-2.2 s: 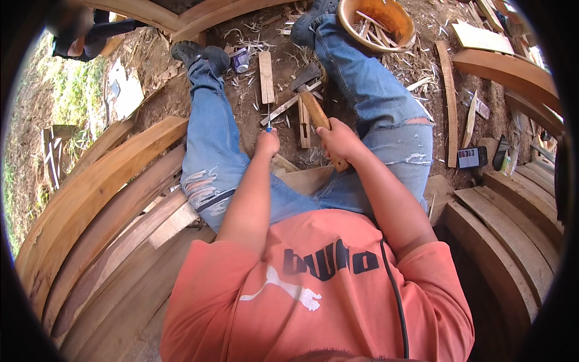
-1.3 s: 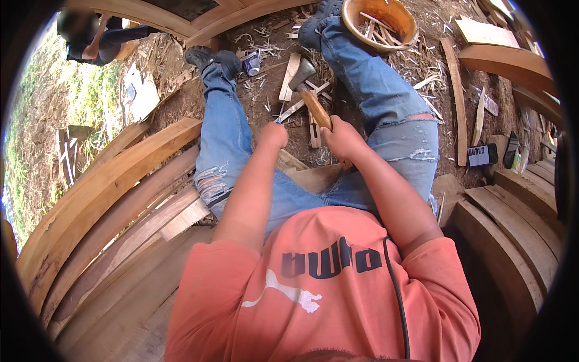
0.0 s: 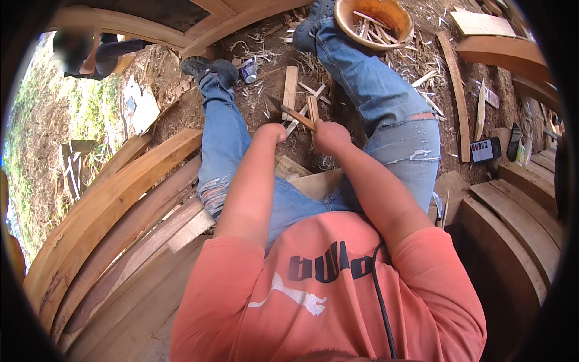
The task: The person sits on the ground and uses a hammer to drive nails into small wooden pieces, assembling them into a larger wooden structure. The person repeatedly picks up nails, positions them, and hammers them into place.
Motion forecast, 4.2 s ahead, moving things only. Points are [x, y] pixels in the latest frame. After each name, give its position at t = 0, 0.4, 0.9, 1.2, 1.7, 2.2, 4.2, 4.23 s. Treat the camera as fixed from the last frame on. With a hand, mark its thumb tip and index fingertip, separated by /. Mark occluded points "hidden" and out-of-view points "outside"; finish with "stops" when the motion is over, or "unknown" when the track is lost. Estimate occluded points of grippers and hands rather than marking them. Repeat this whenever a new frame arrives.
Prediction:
hatchet with wooden handle: [299, 118] [303, 118] [295, 120] [291, 111] [299, 91] [305, 91] [308, 79] [308, 78]
blue-handled chisel: [269, 119] [269, 112] [278, 139] [282, 138] [289, 137] [286, 142] [276, 138] [275, 137]
left hand: [277, 140]/[277, 146] [273, 136]/[269, 144] [283, 140]/[274, 151] [284, 142]/[282, 151] [289, 147]/[288, 154] [288, 147]/[281, 159] [279, 145]/[274, 156] [278, 143]/[273, 155]
right hand: [316, 136]/[322, 129] [322, 137]/[324, 132] [320, 137]/[321, 132] [312, 127]/[316, 121] [315, 107]/[322, 104] [323, 106]/[327, 105] [324, 94]/[326, 92] [323, 94]/[326, 92]

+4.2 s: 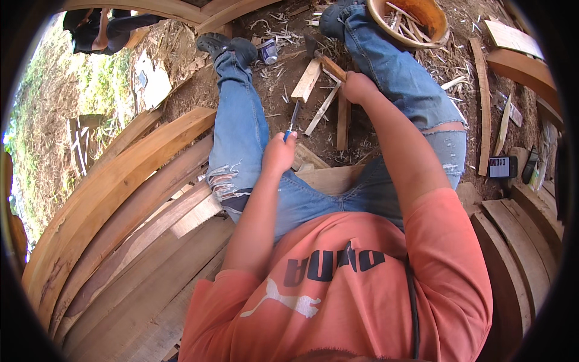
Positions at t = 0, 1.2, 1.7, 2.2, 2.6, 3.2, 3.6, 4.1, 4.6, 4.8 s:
hatchet with wooden handle: [330, 65] [357, 104] [341, 134] [368, 133] stops
blue-handled chisel: [291, 125] [283, 106] [324, 115] [373, 130] [424, 190] [407, 252] [404, 245] [424, 158] [463, 162] [487, 164]
short wooden block: [307, 81] [305, 84] [313, 97] [318, 105] [342, 161] [341, 225] [355, 225] [349, 160] [304, 133] [309, 130]
left hand: [294, 132]/[288, 144] [302, 97]/[295, 96] [327, 111]/[316, 94] [326, 126]/[318, 90] [354, 160]/[352, 142] [349, 229]/[339, 209] [352, 226]/[348, 206] [342, 169]/[358, 144] [324, 137]/[309, 123] [324, 138]/[313, 122]
right hand: [345, 84]/[348, 81] [355, 119]/[367, 131] [336, 95]/[330, 119] [376, 145]/[382, 139] [431, 212]/[441, 191] [409, 263]/[409, 262] [403, 256]/[399, 259] [424, 176]/[408, 197] [463, 166]/[455, 167] [485, 170]/[489, 167]

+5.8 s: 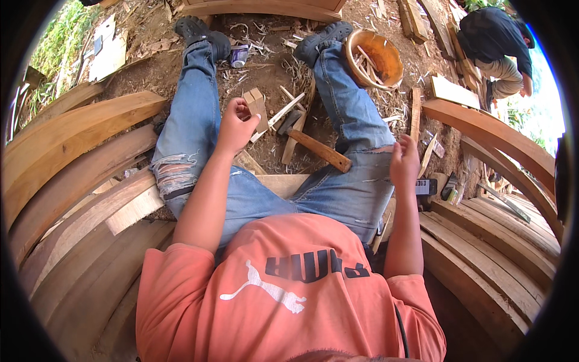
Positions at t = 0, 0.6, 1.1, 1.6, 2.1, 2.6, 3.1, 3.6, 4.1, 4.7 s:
hatchet with wooden handle: [314, 146] [308, 129] [293, 116] [292, 118] [295, 117] [302, 118] [299, 118] [294, 122] [288, 123] [255, 127]
left hand: [259, 115]/[249, 105] [255, 110]/[245, 102] [262, 110]/[254, 103] [264, 111]/[256, 106] [264, 111]/[256, 106] [265, 112]/[257, 106] [265, 112]/[257, 106] [263, 113]/[256, 104] [271, 114]/[276, 125] [269, 130]/[278, 138]
right hand: [395, 143]/[401, 137] [325, 154]/[329, 137] [300, 143]/[311, 139] [301, 144]/[311, 139] [302, 143]/[313, 141] [305, 142]/[312, 143] [304, 144]/[314, 144] [302, 148]/[313, 145] [296, 148]/[305, 146] [268, 164]/[275, 149]

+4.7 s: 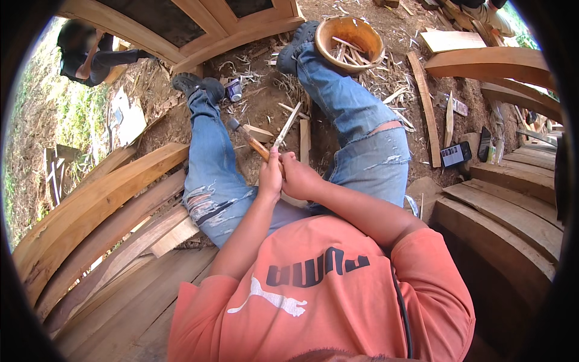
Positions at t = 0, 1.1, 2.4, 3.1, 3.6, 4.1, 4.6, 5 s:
hatchet with wooden handle: [260, 149] [245, 162] [240, 171] [264, 160] [270, 153] [277, 152] stops
long wooden slat: [428, 107] [428, 107] [415, 104] [441, 60] [283, 76] [275, 109] [273, 92] [271, 99]
left hand: [271, 147]/[285, 152] [241, 153]/[252, 162] [239, 161]/[249, 171] [267, 150]/[275, 162] [276, 149]/[279, 157] [281, 147]/[285, 152] stops
right hand: [280, 178]/[284, 163] [283, 150]/[288, 152] [420, 154]/[429, 149] [438, 149]/[441, 148] [352, 164]/[365, 153] [339, 161]/[349, 149] [335, 149]/[347, 139] [331, 155]/[343, 146]

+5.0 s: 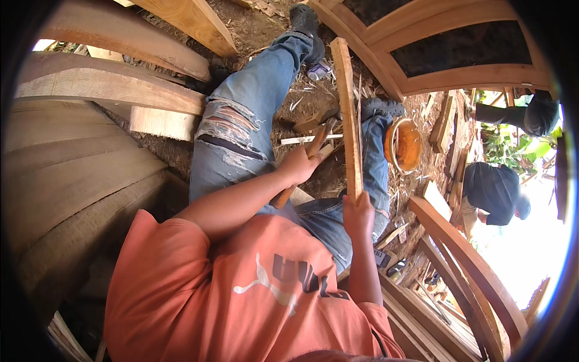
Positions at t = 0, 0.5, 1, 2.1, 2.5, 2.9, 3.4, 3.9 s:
hatchet with wooden handle: [310, 152] [308, 150] [309, 149] [307, 152] [303, 149] [297, 152] [293, 151] [288, 149]
short wooden block: [308, 124] [306, 123] [306, 122] [306, 125] [305, 122] [289, 107] stops
long wooden slat: [349, 119] [373, 110] [403, 105] [392, 108] [379, 113] [325, 133] [443, 152] [421, 208]
left hand: [324, 154]/[313, 153] [320, 153]/[308, 155] [318, 154]/[307, 156] [317, 153]/[306, 157] [315, 151]/[303, 155] [308, 157]/[300, 164] [301, 164]/[295, 166] [293, 160]/[290, 161]
right hand: [346, 196]/[357, 198] [355, 192]/[364, 197] [368, 182]/[377, 185] [357, 194]/[366, 197] [365, 195]/[375, 201] [336, 201]/[348, 201] [398, 210]/[399, 211] [414, 226]/[424, 232]

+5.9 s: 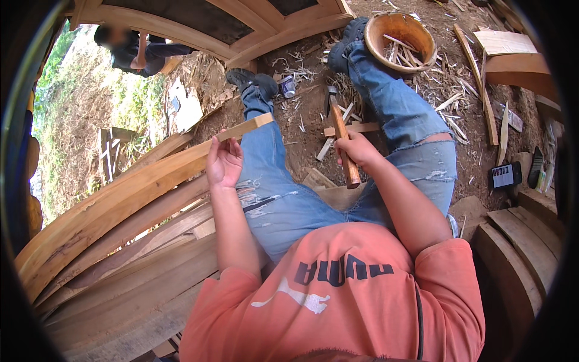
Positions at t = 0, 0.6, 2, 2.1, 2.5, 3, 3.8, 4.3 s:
hatchet with wooden handle: [342, 137] [344, 140] [331, 126] [330, 126] [331, 127] [329, 127] [330, 131] [347, 132]
short wooden block: [245, 127] [268, 135] [301, 118] [301, 118] [301, 118] [303, 119] stops
left hand: [211, 139]/[222, 132] [251, 139]/[243, 126] [301, 118]/[299, 115] stops
right hand: [335, 143]/[335, 145] [338, 148]/[339, 147] [335, 145]/[339, 135] [335, 145]/[339, 135] [332, 148]/[341, 136] [331, 148]/[339, 137] [333, 149]/[338, 140] [345, 147]/[347, 144]

